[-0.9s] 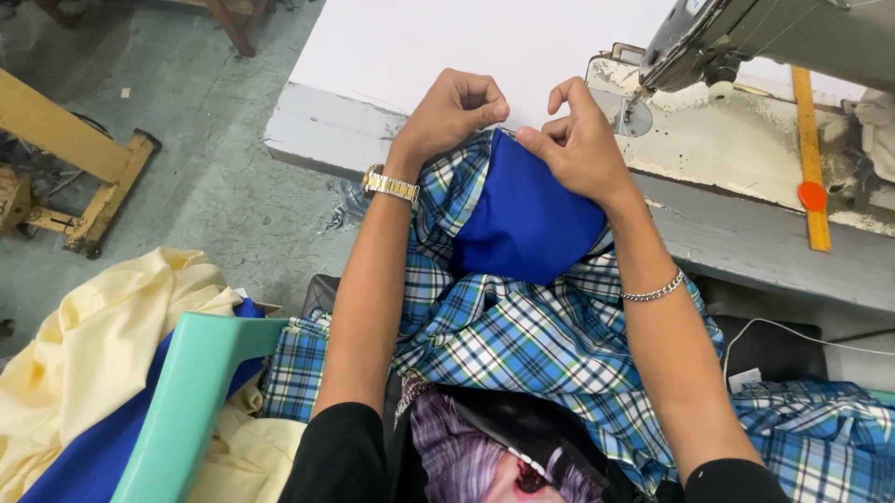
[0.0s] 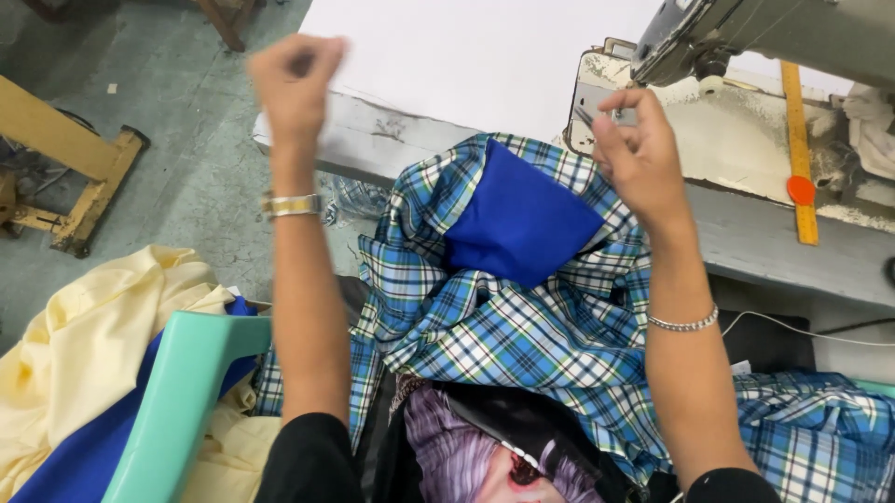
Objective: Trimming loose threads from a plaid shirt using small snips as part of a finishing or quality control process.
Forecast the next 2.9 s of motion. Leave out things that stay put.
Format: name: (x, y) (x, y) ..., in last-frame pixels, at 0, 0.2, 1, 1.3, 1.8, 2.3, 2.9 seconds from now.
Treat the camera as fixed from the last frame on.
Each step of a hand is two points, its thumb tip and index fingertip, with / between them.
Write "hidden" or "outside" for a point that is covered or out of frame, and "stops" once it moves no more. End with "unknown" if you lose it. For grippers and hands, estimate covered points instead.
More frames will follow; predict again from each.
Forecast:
blue plaid shirt with solid blue panel: (515, 296) (515, 296) (515, 296) (525, 306) stops
small metal thread snips: (589, 120) (604, 131) (588, 142) stops
left hand: (341, 43)/(343, 53) (201, 114)/(146, 78) (512, 144)/(517, 117) (554, 212)/(550, 178) (565, 166)/(555, 167) (557, 164)/(541, 161) (546, 187)/(535, 179)
right hand: (591, 117)/(598, 113) (609, 131)/(612, 126) (597, 144)/(596, 140) (602, 144)/(600, 136) (601, 147)/(600, 142) stops

